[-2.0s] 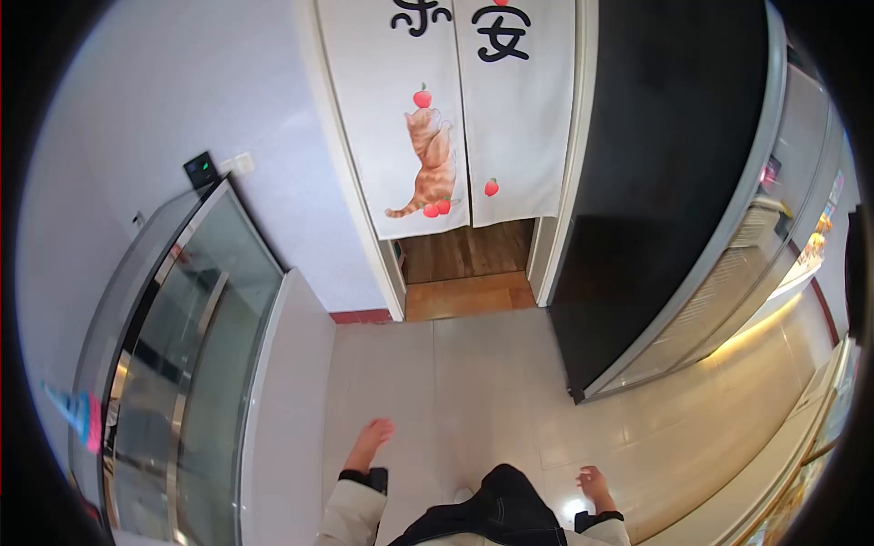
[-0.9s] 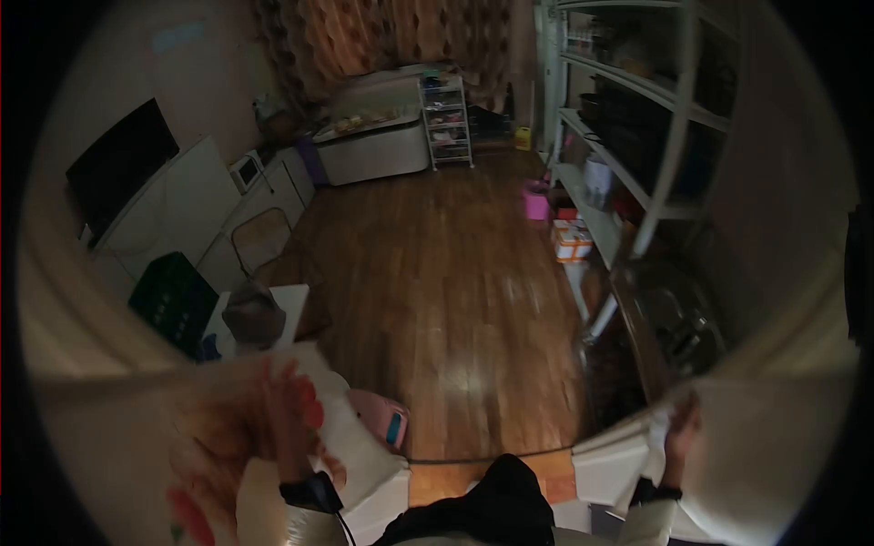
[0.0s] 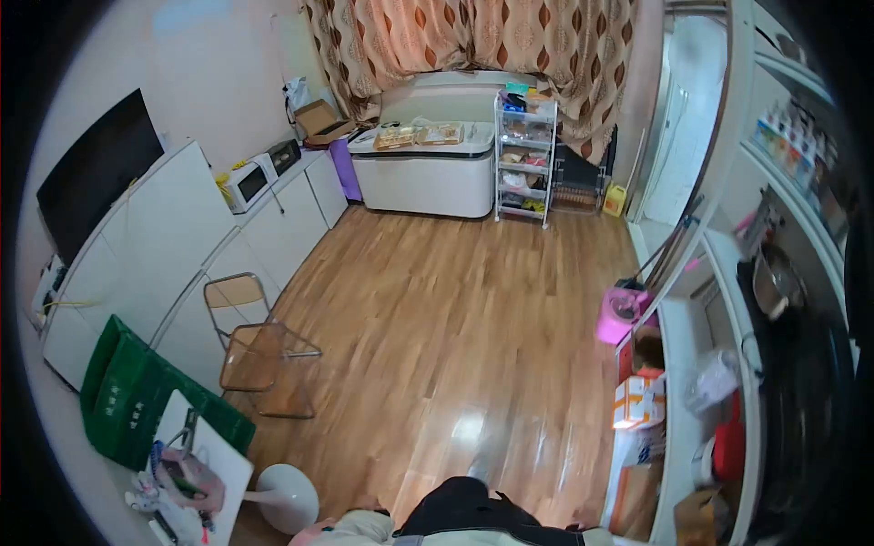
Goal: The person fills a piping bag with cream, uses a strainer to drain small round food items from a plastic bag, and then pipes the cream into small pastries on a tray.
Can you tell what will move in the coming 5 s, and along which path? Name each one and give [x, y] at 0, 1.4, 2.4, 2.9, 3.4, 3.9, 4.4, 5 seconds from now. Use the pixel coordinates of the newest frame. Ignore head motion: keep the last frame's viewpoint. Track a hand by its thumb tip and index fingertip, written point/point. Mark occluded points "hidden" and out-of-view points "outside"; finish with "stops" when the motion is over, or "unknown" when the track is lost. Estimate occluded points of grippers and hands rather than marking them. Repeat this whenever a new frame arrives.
left hand: [381, 496]/[384, 498] [538, 193]/[539, 195] [666, 180]/[666, 182] [714, 193]/[713, 196] [773, 231]/[773, 234] [806, 278]/[805, 282] [824, 328]/[822, 332] [834, 357]/[832, 361]
right hand: [573, 497]/[576, 495] [608, 316]/[607, 319] [684, 232]/[681, 236] [719, 251]/[717, 254] [742, 269]/[740, 272] [764, 294]/[763, 299] [777, 329]/[775, 333] [776, 376]/[774, 380]

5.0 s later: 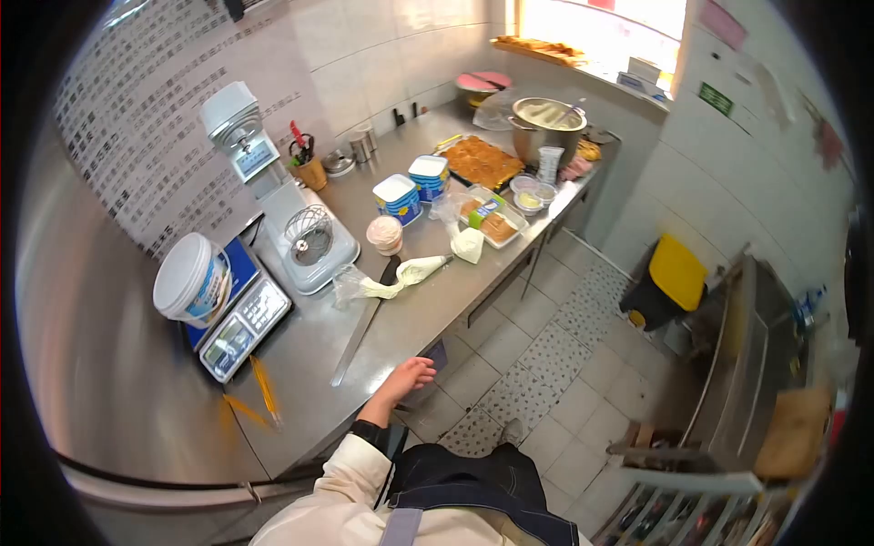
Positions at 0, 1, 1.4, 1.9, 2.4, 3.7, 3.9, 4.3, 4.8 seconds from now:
left hand: [424, 365]/[432, 365] [476, 272]/[479, 273] [470, 275]/[477, 277] [446, 336]/[449, 341] [474, 421]/[470, 419] [462, 339]/[468, 338] [455, 287]/[456, 287] [479, 240]/[449, 238] [470, 230]/[450, 223]
right hand: [556, 516]/[558, 512] [620, 374]/[618, 379] [618, 327]/[616, 330] [591, 294]/[590, 300] [594, 299]/[593, 301] [614, 326]/[614, 330] [602, 293]/[601, 296] [602, 313]/[601, 317] [617, 322]/[616, 327]

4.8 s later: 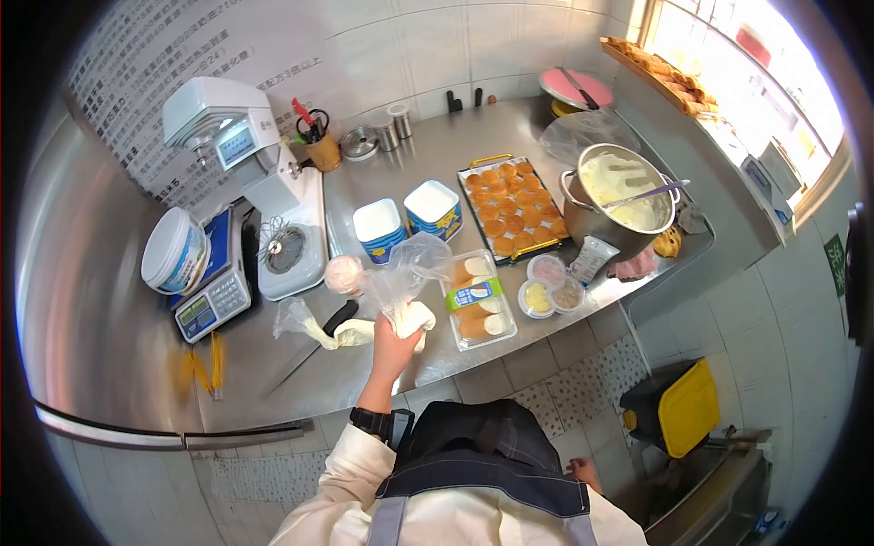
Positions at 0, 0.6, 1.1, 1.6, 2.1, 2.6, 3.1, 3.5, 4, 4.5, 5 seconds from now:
clear piping bag with round lump of cream: [410, 315] [412, 351] [468, 363] [389, 421] [236, 437] [236, 412] [217, 459] [170, 491] [195, 429] [193, 445] [211, 464]
white plastic bucket with blue label: [187, 261] [187, 261] [187, 261] [187, 261] [187, 261] [186, 270] [186, 309] [221, 390] [210, 403] stops
round white bucket lid: [165, 247] [165, 247] [165, 247] [165, 247] [165, 247] [162, 248] [158, 285] [195, 375] [193, 398] stops
orange tongs: [214, 366] [214, 366] [214, 366] [214, 366] [214, 366] [213, 377] [194, 406] [139, 439] [172, 386] [178, 385] [162, 399]
left hand: [421, 328]/[405, 306] [429, 371]/[415, 340] [468, 378]/[462, 350] [408, 423]/[406, 412] [237, 421]/[226, 407] [221, 403]/[220, 401] [203, 453]/[201, 443] [157, 488]/[153, 477] [183, 432]/[177, 420] [177, 436]/[172, 424] [190, 446]/[192, 441]
right hand: [572, 458]/[570, 459] [532, 366]/[529, 357] [456, 376]/[450, 353] [357, 431]/[353, 426] [211, 449]/[201, 440] [165, 254]/[180, 257] [171, 279]/[176, 271] [210, 363]/[214, 356] [217, 357]/[222, 352] [194, 353]/[200, 349] [176, 384]/[166, 361]

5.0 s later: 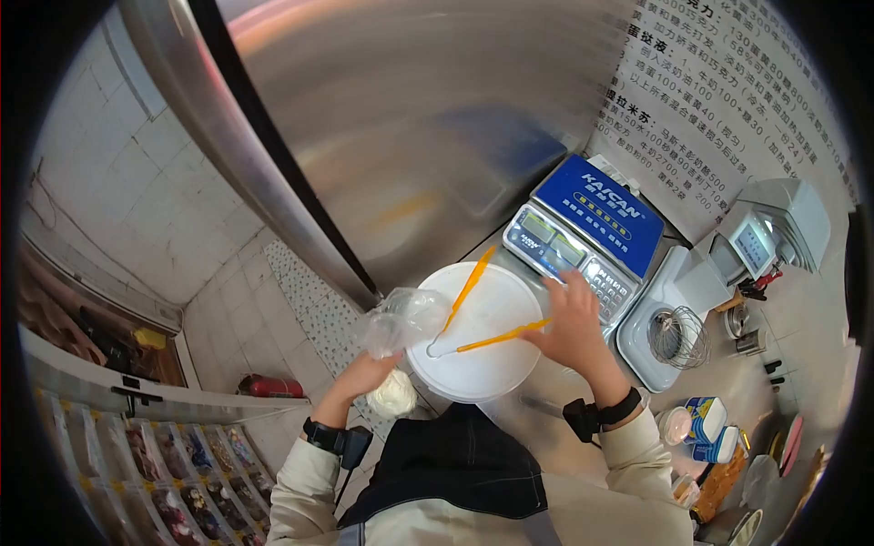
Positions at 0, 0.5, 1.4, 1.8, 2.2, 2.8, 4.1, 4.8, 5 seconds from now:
clear piping bag with round lump of cream: [392, 386] [386, 347] [374, 351] [354, 390] [372, 393] [374, 398] [386, 377] [374, 374] [357, 373]
white plastic bucket with blue label: [474, 341] [474, 341] [474, 341] [460, 374] [456, 361] [459, 355] [470, 348] [487, 318] [487, 318]
round white bucket lid: [474, 332] [474, 332] [468, 336] [460, 372] [463, 376] [551, 389] [466, 339] [485, 305] [485, 305]
orange tongs: [478, 318] [558, 316] [557, 393] [557, 393] [557, 393] [557, 393] [557, 393] [551, 309] [507, 297]
left hand: [399, 352]/[401, 340] [395, 330]/[402, 307] [382, 314]/[397, 309] [371, 361]/[390, 344] [383, 360]/[397, 343] [376, 366]/[393, 356] [401, 343]/[401, 335] [359, 335]/[374, 341] [333, 344]/[347, 348]
right hand: [521, 335]/[541, 296] [564, 341]/[566, 335] [475, 334]/[438, 277] [444, 356]/[414, 309] [457, 367]/[445, 307] [591, 361]/[597, 335] [521, 318]/[527, 313] [548, 347]/[547, 337] [486, 338]/[482, 326]

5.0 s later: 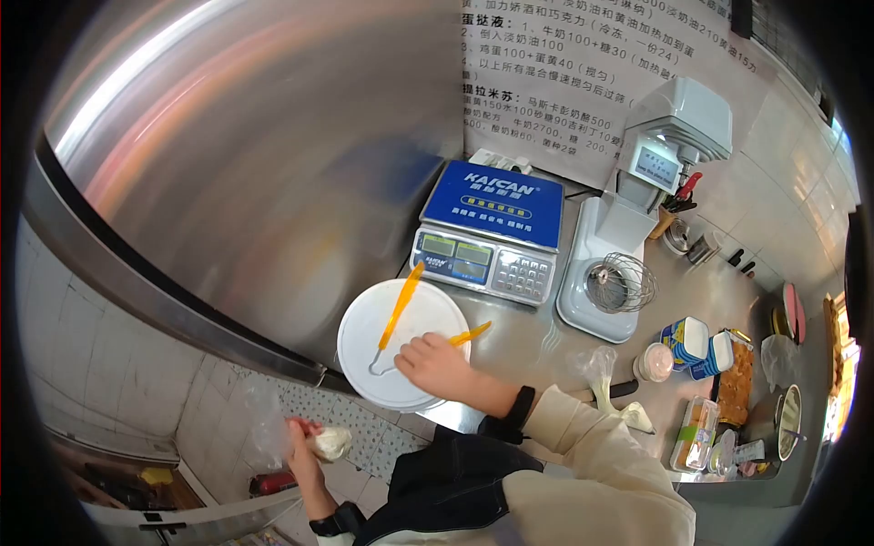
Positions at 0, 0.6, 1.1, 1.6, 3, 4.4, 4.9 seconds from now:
clear piping bag with round lump of cream: [322, 441] [312, 449] [313, 459] [310, 437] [359, 390] [396, 392] [408, 384]
left hand: [291, 423]/[305, 422] [270, 440]/[282, 442] [266, 452]/[279, 453] [241, 419]/[269, 423] [332, 379]/[350, 355] [371, 389]/[391, 357] [401, 374]/[402, 361]
right hand: [416, 369]/[408, 360] [552, 253]/[551, 260] [557, 253]/[554, 257] [504, 298]/[504, 274] [376, 429]/[388, 418] [410, 423]/[399, 380] [409, 417]/[412, 365]

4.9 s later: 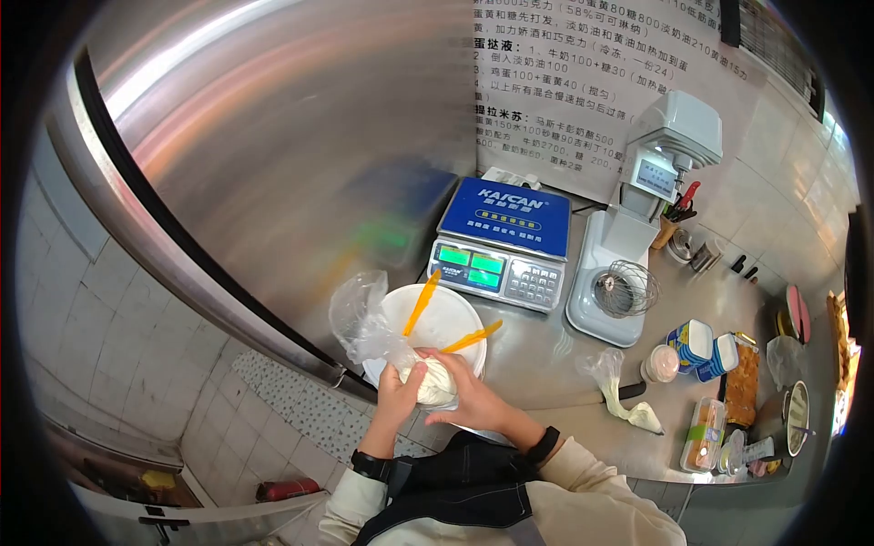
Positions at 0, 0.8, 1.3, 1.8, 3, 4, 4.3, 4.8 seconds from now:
clear piping bag with round lump of cream: [427, 379] [430, 381] [430, 381] [431, 384] [528, 219] stops
left hand: [423, 367]/[424, 355] [424, 377]/[419, 356] [428, 374]/[424, 355] [407, 365]/[422, 355] [407, 356]/[428, 354] stops

